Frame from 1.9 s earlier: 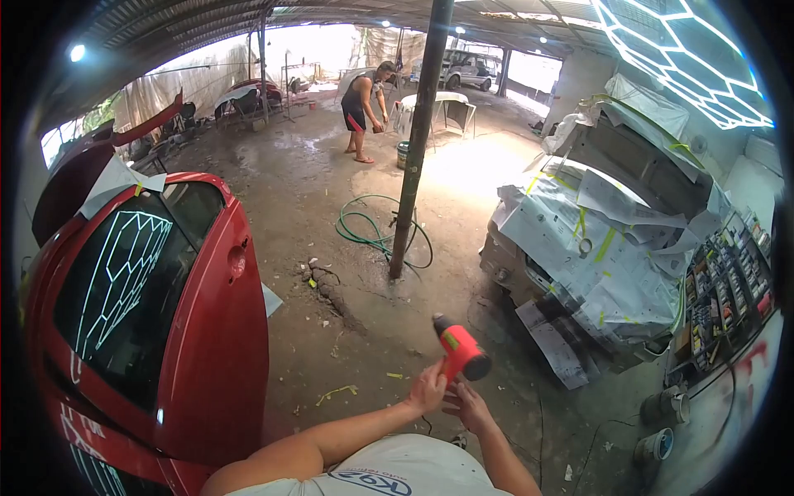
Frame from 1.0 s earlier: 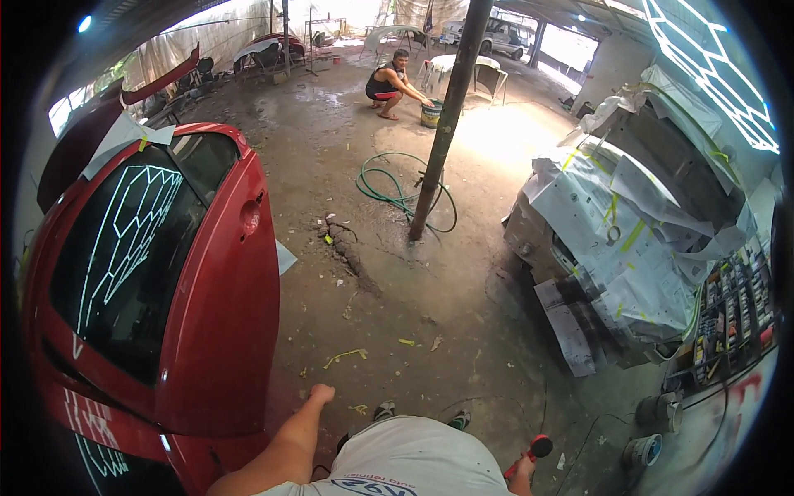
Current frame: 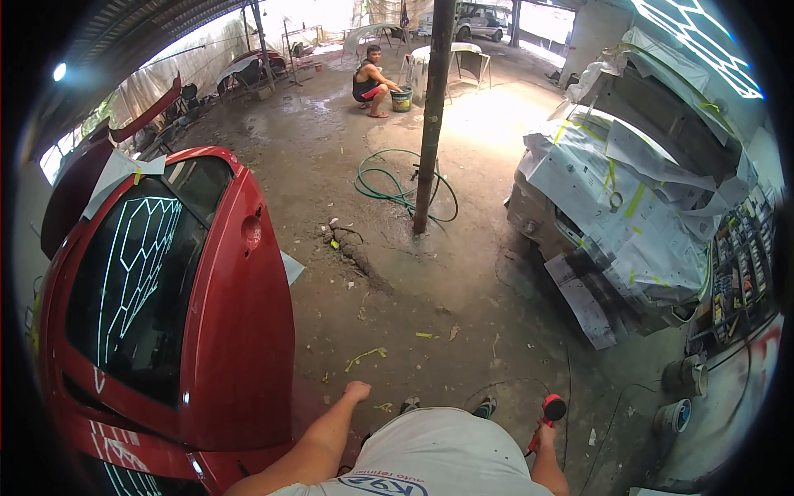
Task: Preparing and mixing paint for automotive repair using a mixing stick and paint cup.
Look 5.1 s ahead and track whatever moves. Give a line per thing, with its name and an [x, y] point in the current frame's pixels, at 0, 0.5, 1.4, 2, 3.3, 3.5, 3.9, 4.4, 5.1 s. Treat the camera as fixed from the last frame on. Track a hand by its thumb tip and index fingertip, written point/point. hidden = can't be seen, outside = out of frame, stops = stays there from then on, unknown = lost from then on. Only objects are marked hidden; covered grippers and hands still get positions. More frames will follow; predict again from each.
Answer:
red heat gun: [552, 410] [542, 385] [536, 342] [559, 349] [590, 358] [569, 336] [535, 329] [556, 355] [629, 434]
black heat gun nozzle sleeve: hidden [536, 364] [514, 315] [536, 329] [573, 347] [544, 306] [517, 302] [539, 327] [650, 422]
black power cord with plug: [509, 387] [505, 428] [502, 399] [508, 420] [521, 421] [518, 401] [485, 392] [532, 440] [582, 487]
left hand: [370, 386]/[367, 387] [384, 380]/[383, 381] [380, 384]/[379, 385] [381, 380]/[379, 382] [382, 376]/[380, 378] [395, 371]/[393, 372] [501, 359]/[498, 341] [539, 400]/[534, 374] [616, 460]/[611, 456]
right hand: [538, 421]/[544, 419] [526, 402]/[530, 401] [526, 363]/[526, 356] [571, 368]/[539, 361] [602, 383]/[565, 377] [576, 362]/[548, 348] [542, 344]/[522, 336] [562, 377]/[531, 362] outside/[605, 482]

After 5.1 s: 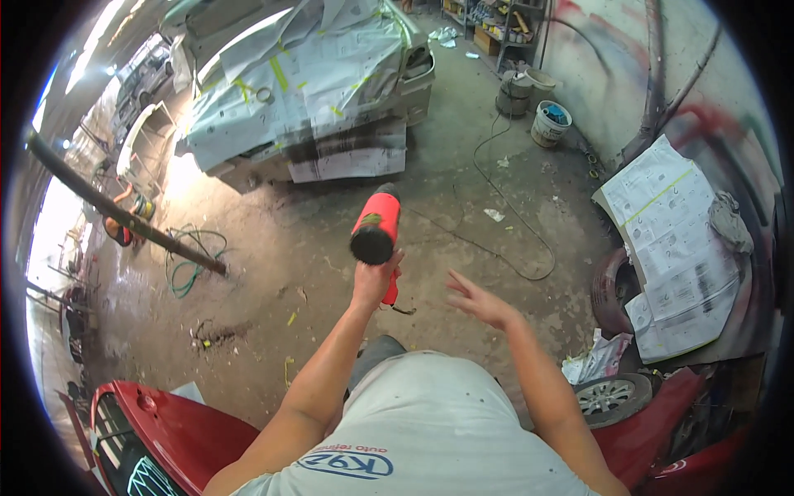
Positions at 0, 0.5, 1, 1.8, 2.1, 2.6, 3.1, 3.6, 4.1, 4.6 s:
red heat gun: [377, 227] [390, 150] [415, 107] [444, 120] [470, 125] [523, 90] [524, 87] [544, 87] [554, 70] [531, 54]
black heat gun nozzle sleeve: [387, 192] [421, 120] [427, 109] [442, 106] [467, 112] [528, 89] [530, 85] [552, 90] [560, 75] [536, 55]
black power cord with plug: [404, 311] [447, 237] [452, 165] [517, 159] [537, 174] [553, 150] [551, 152] [560, 151] [565, 120] [539, 93]
left hand: [399, 257]/[397, 257] [385, 162]/[415, 173] [397, 121]/[434, 124] [446, 130]/[462, 123] [472, 137]/[489, 134] [518, 110]/[503, 95] [503, 107]/[517, 104] [521, 106]/[535, 109] [551, 88]/[546, 81] [517, 65]/[530, 73]
right hand: [452, 300]/[453, 269] [500, 314]/[504, 300] [583, 286]/[583, 283] [584, 162]/[580, 163] [550, 114]/[539, 105] [557, 91]/[541, 60] [558, 88]/[546, 59] [578, 90]/[568, 65] [580, 77]/[572, 56] [549, 52]/[544, 37]

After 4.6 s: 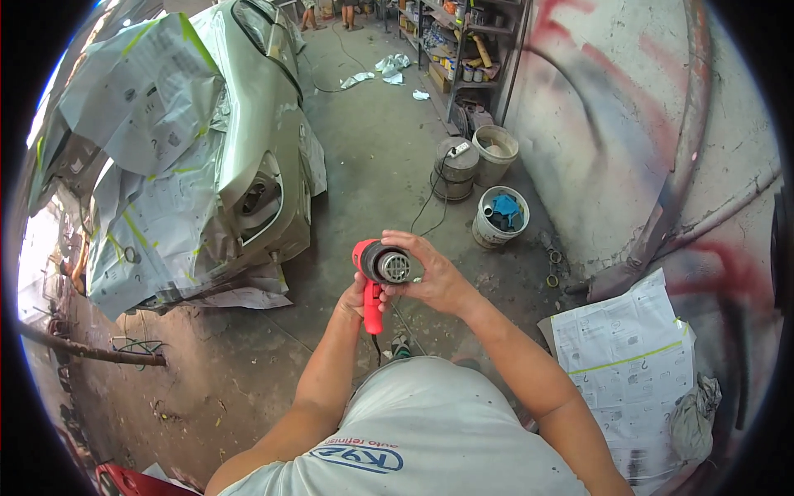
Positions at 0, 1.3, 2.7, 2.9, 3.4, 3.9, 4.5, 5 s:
red heat gun: [370, 264] [394, 134] [403, 165] [403, 164] [400, 164] [399, 162] [409, 113] [397, 159]
black heat gun nozzle sleeve: [385, 263] [399, 134] [405, 161] [405, 160] [402, 158] [402, 156] [414, 111] [405, 151]
black power cord with plug: [377, 350] [425, 129] [434, 173] [434, 173] [430, 179] [441, 164] [419, 112] hidden
left hand: [351, 275]/[386, 278] [384, 139]/[407, 144] [402, 165]/[415, 169] [402, 164]/[415, 169] [400, 164]/[412, 167] [398, 162]/[411, 166] [405, 138]/[424, 136] [400, 187]/[414, 173]
right hand: [390, 293]/[387, 244] [497, 170]/[500, 167] [454, 159]/[457, 157] [455, 159]/[459, 157] [456, 160]/[459, 157] [476, 165]/[476, 162] [428, 99]/[406, 84] [427, 143]/[396, 120]

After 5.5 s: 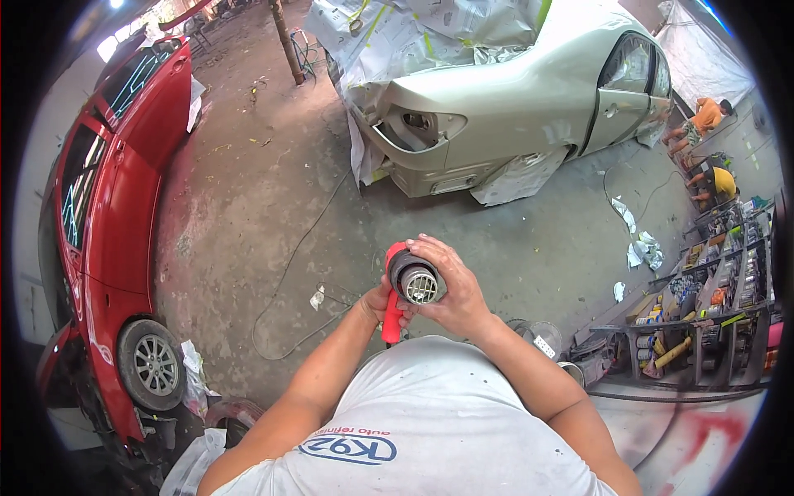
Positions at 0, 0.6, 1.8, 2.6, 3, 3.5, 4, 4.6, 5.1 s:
red heat gun: [396, 268] [398, 270] [377, 271] [369, 247] [357, 273] [361, 274] [365, 276] [373, 278] [376, 281]
black heat gun nozzle sleeve: [413, 274] [414, 282] [399, 282] [604, 190] [528, 233] [476, 266] [471, 282] [516, 288] [509, 283]
black power cord with plug: hidden hidden hidden [424, 341] [424, 332] [428, 329] [433, 331] [445, 332] [442, 326]
left hand: [399, 299]/[422, 276] [395, 284]/[416, 263] [365, 279]/[411, 283] [347, 264]/[387, 286] [336, 285]/[376, 301] [337, 292]/[379, 306] [339, 289]/[377, 310] [345, 290]/[392, 302] [352, 295]/[397, 298]
right hand: [412, 303]/[416, 250] [412, 316]/[416, 261] [384, 313]/[399, 253] [617, 206]/[610, 156] [530, 261]/[552, 193] [469, 315]/[505, 217] [462, 341]/[504, 226] [502, 366]/[559, 225] [499, 356]/[552, 223]

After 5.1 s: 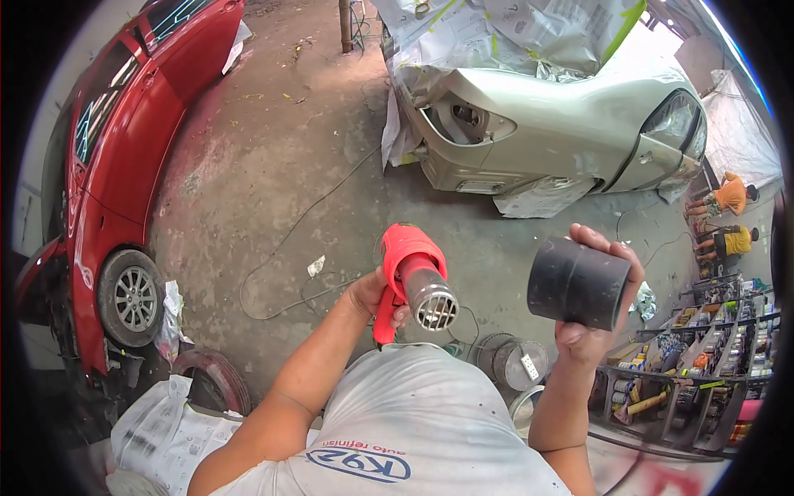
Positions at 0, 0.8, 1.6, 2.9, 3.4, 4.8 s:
red heat gun: [408, 259] [401, 253] [408, 263] [465, 251] [461, 254] [493, 244]
black heat gun nozzle sleeve: [578, 284] [545, 269] [432, 276] [525, 226] [535, 238] [548, 229]
black power cord with plug: [465, 320] [452, 310] [445, 323] [416, 369] [474, 318] [392, 349]
left hand: [381, 267]/[423, 282] [374, 261]/[404, 290] [400, 276]/[420, 291] [453, 258]/[483, 292] [430, 269]/[478, 303] [458, 240]/[499, 275]
right hand: [563, 353]/[619, 239] [526, 340]/[587, 226] [432, 308]/[437, 245] [541, 233]/[535, 203] [555, 285]/[554, 187] [472, 360]/[463, 356]

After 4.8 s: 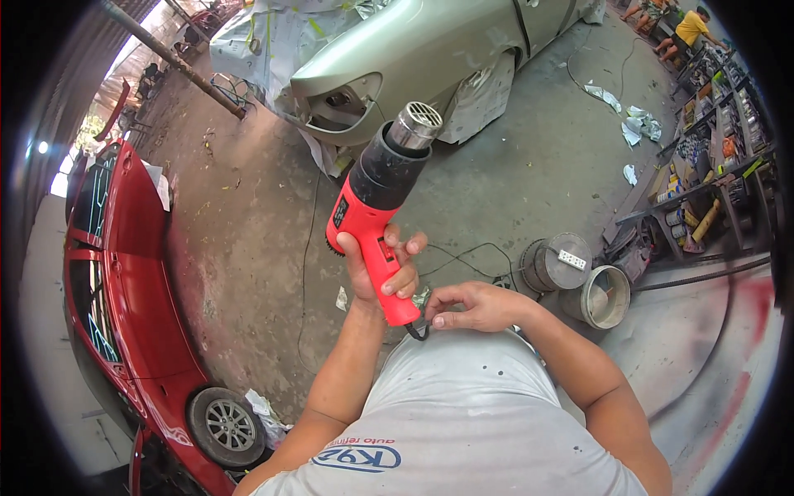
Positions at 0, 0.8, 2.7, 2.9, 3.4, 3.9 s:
red heat gun: [363, 217] [321, 261] [574, 248] stops
black heat gun nozzle sleeve: [388, 167] [339, 253] [593, 252] [592, 252] [592, 252] hidden
black power cord with plug: [422, 332] [403, 333] [483, 244] [473, 247] stops
left hand: [336, 236]/[392, 238] [309, 288]/[359, 290] [427, 284]/[410, 276] [441, 256]/[429, 254] [311, 322]/[313, 328] [243, 290]/[251, 296]
right hand: [437, 323]/[435, 322] [389, 306]/[385, 195] [562, 271]/[566, 274] [553, 276]/[558, 278] [499, 301]/[507, 297] [288, 202]/[294, 192]

